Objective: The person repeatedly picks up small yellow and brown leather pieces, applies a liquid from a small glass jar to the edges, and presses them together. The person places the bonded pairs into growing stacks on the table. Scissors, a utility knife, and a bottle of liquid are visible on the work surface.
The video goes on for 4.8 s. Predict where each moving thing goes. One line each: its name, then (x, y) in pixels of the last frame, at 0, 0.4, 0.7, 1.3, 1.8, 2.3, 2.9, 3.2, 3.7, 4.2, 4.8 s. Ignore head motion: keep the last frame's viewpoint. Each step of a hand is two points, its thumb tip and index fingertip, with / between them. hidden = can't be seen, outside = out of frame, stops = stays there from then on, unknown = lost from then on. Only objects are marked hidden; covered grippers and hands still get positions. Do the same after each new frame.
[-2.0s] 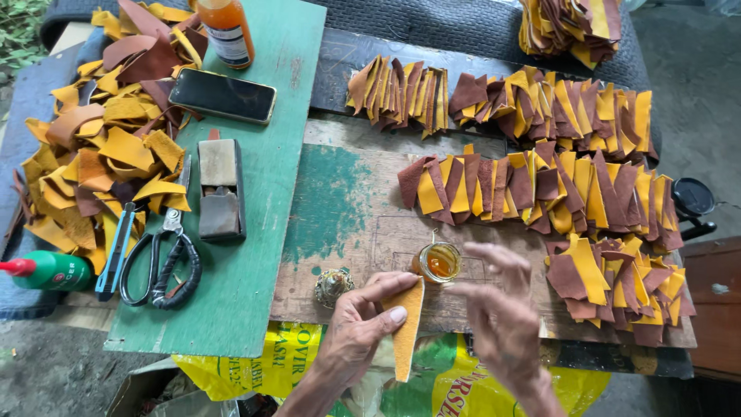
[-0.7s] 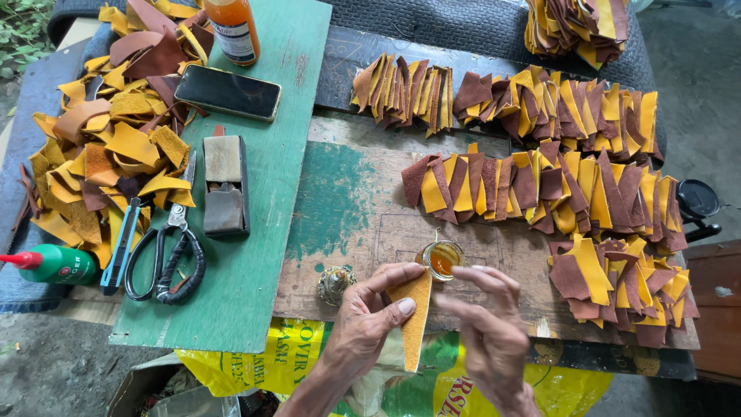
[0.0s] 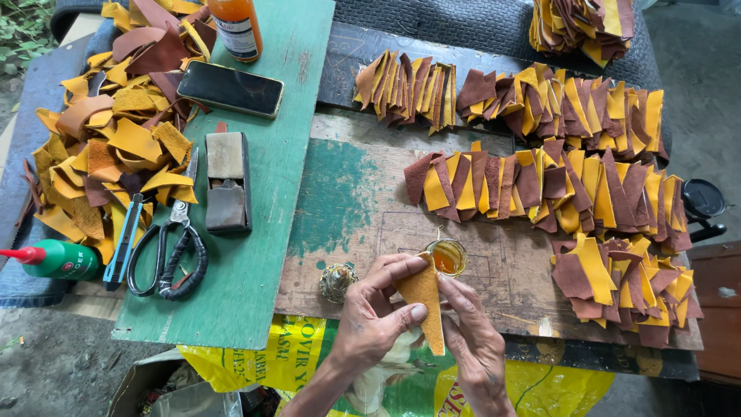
tapered yellow leather piece: (424, 299) (414, 285) (414, 284) (410, 276) (397, 264) (394, 231) (371, 70) (374, 81) (376, 87) (371, 82) (374, 73)
left hand: (426, 311)/(424, 264) (420, 302)/(411, 249) (424, 307)/(412, 248) (427, 312)/(408, 241) (417, 294)/(387, 228) (395, 244)/(379, 201) (367, 85)/(367, 59) (371, 92)/(375, 71) (374, 108)/(382, 67) (365, 100)/(371, 60) (337, 66)/(343, 40)
right hand: (443, 322)/(442, 281) (441, 328)/(436, 295) (442, 330)/(433, 295) (446, 326)/(434, 299) (459, 333)/(441, 313) (457, 317)/(446, 293) (486, 311)/(483, 301) (491, 317)/(479, 305) (490, 318)/(477, 301) (499, 317)/(490, 295) (675, 247)/(707, 221)

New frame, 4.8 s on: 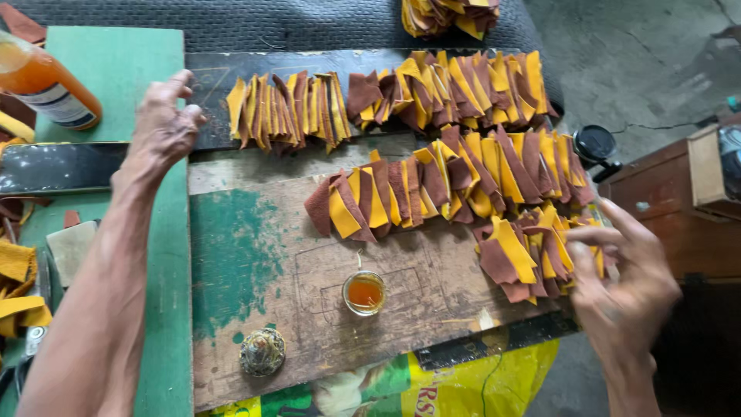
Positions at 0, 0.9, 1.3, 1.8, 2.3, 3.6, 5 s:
small dark brown leather piece: (496, 262) (491, 261) (402, 325) (318, 346) (334, 344) (345, 339) (271, 265)
left hand: (191, 110)/(189, 77) (272, 340)/(267, 291) (401, 368)/(391, 341) (325, 385)/(311, 339) (335, 391)/(323, 338) (342, 388)/(330, 331) (272, 290)/(255, 261)
right hand: (570, 249)/(592, 221) (492, 276)/(509, 222) (416, 337)/(427, 274) (383, 318)/(367, 312) (395, 320)/(377, 317) (371, 366)/(357, 335) (380, 310)/(375, 288)

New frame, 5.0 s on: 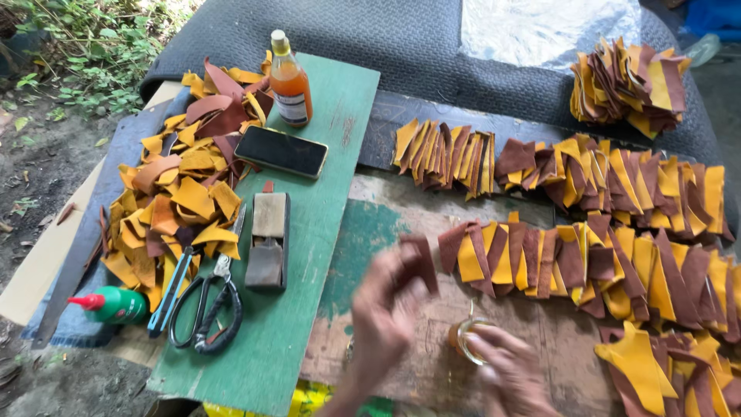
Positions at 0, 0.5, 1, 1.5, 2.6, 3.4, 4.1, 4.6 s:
small dark brown leather piece: (417, 264) (401, 131) (406, 136) (410, 141) (399, 131) stops
narrow yellow leather strip: (643, 366) (643, 366) (643, 366) (643, 366) (643, 366) (429, 315) (432, 341) (441, 340)
left hand: (420, 283)/(413, 255) (395, 142)/(400, 123) (402, 148)/(408, 128) (399, 139)/(405, 121) (426, 284)/(432, 262) (443, 321)/(435, 280) (439, 349)/(441, 309) (449, 365)/(451, 311)
right hand: (484, 343)/(483, 321) (528, 362)/(525, 338) (524, 360)/(524, 339) (565, 373)/(564, 343) (635, 306)/(655, 262) (513, 335)/(491, 322) (517, 341)/(494, 332) (508, 340)/(488, 333)

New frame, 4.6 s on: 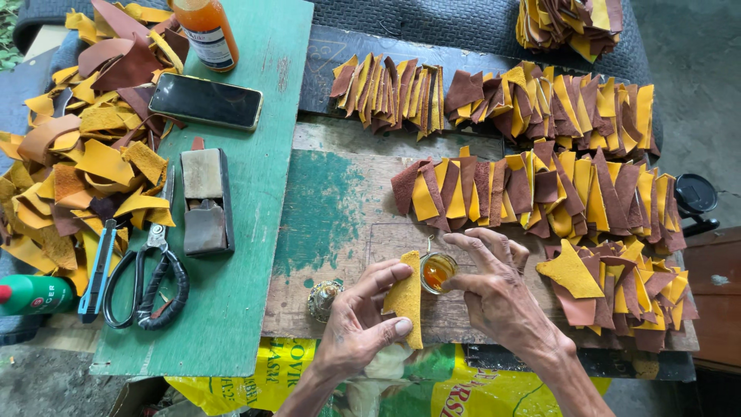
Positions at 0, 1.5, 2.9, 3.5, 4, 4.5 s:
narrow yellow leather strip: (406, 299) (417, 284) (396, 252) (335, 76) (346, 90) (349, 86)
left hand: (410, 326)/(410, 271) (417, 313)/(415, 257) (407, 272)/(387, 222) (331, 89)/(333, 68) (337, 101)/(342, 84) (343, 101)/(346, 78)
right hand: (468, 292)/(448, 288) (438, 320)/(429, 297) (435, 328)/(427, 290) (469, 296)/(462, 280) (468, 296)/(463, 279) (468, 301)/(464, 285)

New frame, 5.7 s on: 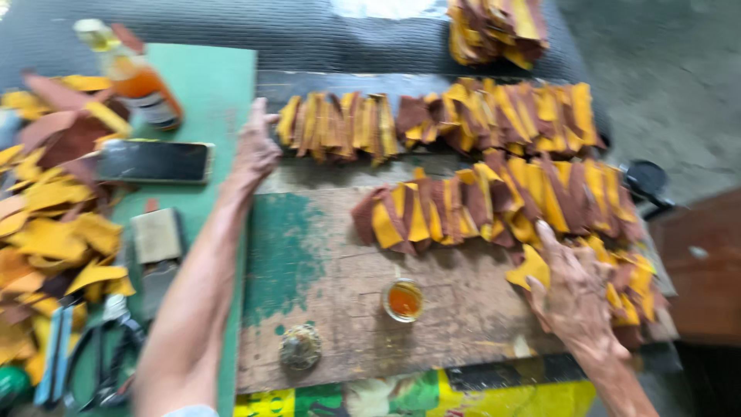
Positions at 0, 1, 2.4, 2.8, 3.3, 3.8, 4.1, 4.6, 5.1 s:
wide angular yellow leather piece: (529, 270) (536, 281) (333, 334) (347, 343) (360, 351) (358, 348) (354, 340) (346, 328) (348, 324)
left hand: (263, 137)/(259, 93) (284, 141)/(281, 98) (331, 352)/(331, 315) (341, 366)/(345, 319) (356, 375)/(361, 324) (354, 370)/(358, 321) (352, 363)/(353, 315) (349, 356)/(342, 301) (352, 354)/(343, 300)
right hand: (530, 285)/(543, 225) (542, 271)/(574, 217) (421, 315)/(402, 313) (418, 313)/(399, 319) (385, 342)/(383, 306) (384, 355)/(374, 322) (381, 358)/(366, 331) (393, 370)/(390, 326) (382, 382)/(378, 322)

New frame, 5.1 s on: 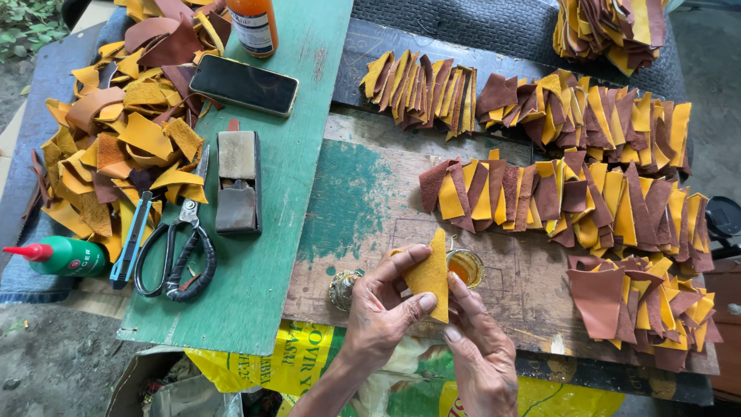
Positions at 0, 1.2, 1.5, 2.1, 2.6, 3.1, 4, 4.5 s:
wide angular yellow leather piece: (428, 275) (421, 290) (356, 88) (372, 76) (373, 77) (359, 76) (376, 89) (383, 122)
smooth reddish-brown leather piece: (597, 301) (597, 301) (597, 301) (597, 301) (597, 301) (597, 301) (597, 301) (583, 282)
left hand: (433, 300)/(426, 252) (405, 305)/(430, 264) (351, 100)/(351, 83) (364, 86)/(366, 70) (362, 86)/(365, 71) (354, 90)/(354, 71) (370, 104)/(372, 85) (377, 138)/(379, 117)
right hand: (449, 335)/(452, 281) (475, 275)/(468, 237) (496, 295)/(479, 274) (479, 301)/(474, 294) (474, 298)/(472, 294) (494, 295)/(482, 278) (627, 318)/(693, 288) (601, 309)/(678, 287)

